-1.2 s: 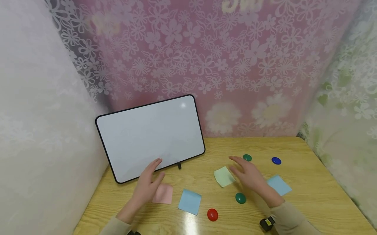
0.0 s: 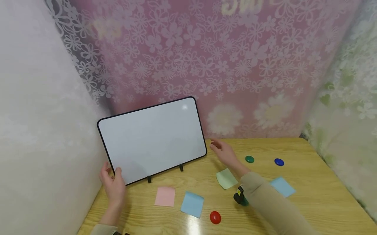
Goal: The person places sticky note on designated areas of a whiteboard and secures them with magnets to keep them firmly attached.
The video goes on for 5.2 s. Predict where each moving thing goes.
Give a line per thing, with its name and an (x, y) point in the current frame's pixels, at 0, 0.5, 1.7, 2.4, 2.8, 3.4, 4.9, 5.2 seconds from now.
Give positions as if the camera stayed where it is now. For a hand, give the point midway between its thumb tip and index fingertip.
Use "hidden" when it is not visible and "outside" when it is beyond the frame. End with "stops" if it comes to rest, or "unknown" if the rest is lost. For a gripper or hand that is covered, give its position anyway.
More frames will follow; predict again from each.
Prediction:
black-framed whiteboard: (154, 140) (154, 141) (155, 141) (157, 140) (163, 140) (174, 137) (194, 131) (194, 131)
left hand: (117, 163) (115, 163) (117, 166) (120, 165) (124, 164) (135, 157) (154, 143) (154, 144)
right hand: (214, 141) (209, 136) (207, 138) (210, 140) (215, 141) (226, 143) (243, 145) (243, 146)

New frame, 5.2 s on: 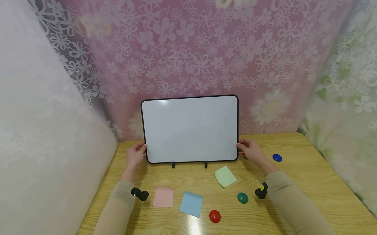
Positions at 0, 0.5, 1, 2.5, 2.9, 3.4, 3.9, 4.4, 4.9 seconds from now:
left hand: (150, 144) (150, 143) (150, 143) (152, 149) (163, 152) (189, 157) (212, 166) (220, 172) (221, 175)
right hand: (240, 143) (241, 143) (241, 143) (267, 146) (271, 148) (278, 150) (281, 153) (279, 154) (278, 154)

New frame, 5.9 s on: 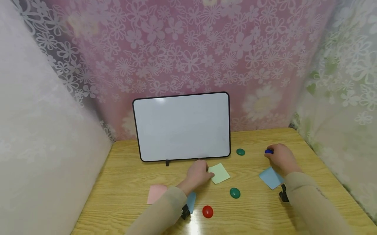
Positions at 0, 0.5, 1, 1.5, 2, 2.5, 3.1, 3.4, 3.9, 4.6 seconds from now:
light green sticky note: (219, 174) (219, 173) (219, 173) (219, 173) (219, 174) (219, 173) (216, 171) (215, 171) (214, 172) (205, 166)
round blue magnet: (269, 152) (269, 152) (269, 152) (269, 152) (270, 152) (267, 150) (263, 148) (262, 147) (257, 145) (253, 144)
left hand: (214, 173) (214, 174) (215, 174) (214, 174) (213, 174) (213, 172) (211, 169) (211, 169) (211, 167) (203, 159)
right hand: (270, 152) (270, 152) (270, 152) (269, 151) (271, 153) (267, 150) (263, 147) (263, 146) (259, 144) (255, 144)

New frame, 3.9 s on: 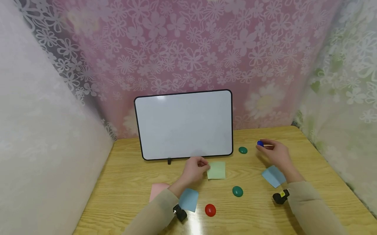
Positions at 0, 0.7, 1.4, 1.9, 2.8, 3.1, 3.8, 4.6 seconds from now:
light green sticky note: (216, 170) (207, 164) (195, 157) (186, 152) (183, 151) (180, 149) (177, 143) (174, 140)
round blue magnet: (260, 144) (256, 143) (245, 139) (230, 135) (213, 134) (208, 137) (200, 136) (196, 133)
left hand: (213, 166) (205, 158) (192, 152) (183, 146) (180, 146) (177, 144) (174, 138) (171, 136)
right hand: (262, 143) (258, 142) (248, 138) (233, 134) (215, 135) (211, 138) (202, 136) (198, 133)

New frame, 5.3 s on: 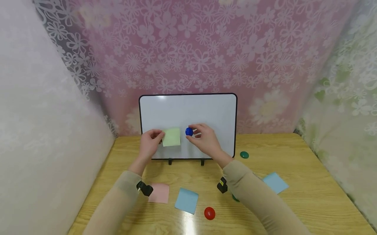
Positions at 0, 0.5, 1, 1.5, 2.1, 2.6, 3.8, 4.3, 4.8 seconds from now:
light green sticky note: (171, 137) (169, 132) (166, 126) (162, 121) (160, 118) (159, 116) (157, 115) stops
round blue magnet: (189, 132) (179, 130) (173, 124) (168, 118) (163, 112) (162, 109) (159, 107) stops
left hand: (168, 133) (166, 128) (163, 121) (161, 116) (159, 111) (157, 109) stops
right hand: (191, 132) (182, 129) (176, 125) (171, 119) (167, 113) (166, 109) (163, 107) stops

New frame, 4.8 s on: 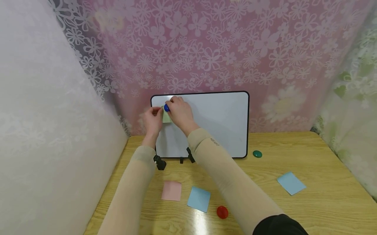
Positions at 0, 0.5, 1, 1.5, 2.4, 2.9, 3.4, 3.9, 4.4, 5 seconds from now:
left hand: (166, 109) (166, 109) (166, 109) (166, 110) (166, 112) (172, 117) (176, 124) (180, 132) (182, 137) (196, 149)
right hand: (171, 107) (171, 107) (174, 108) (177, 108) (180, 113) (185, 117) (189, 125) (198, 130) (203, 136) (213, 144)

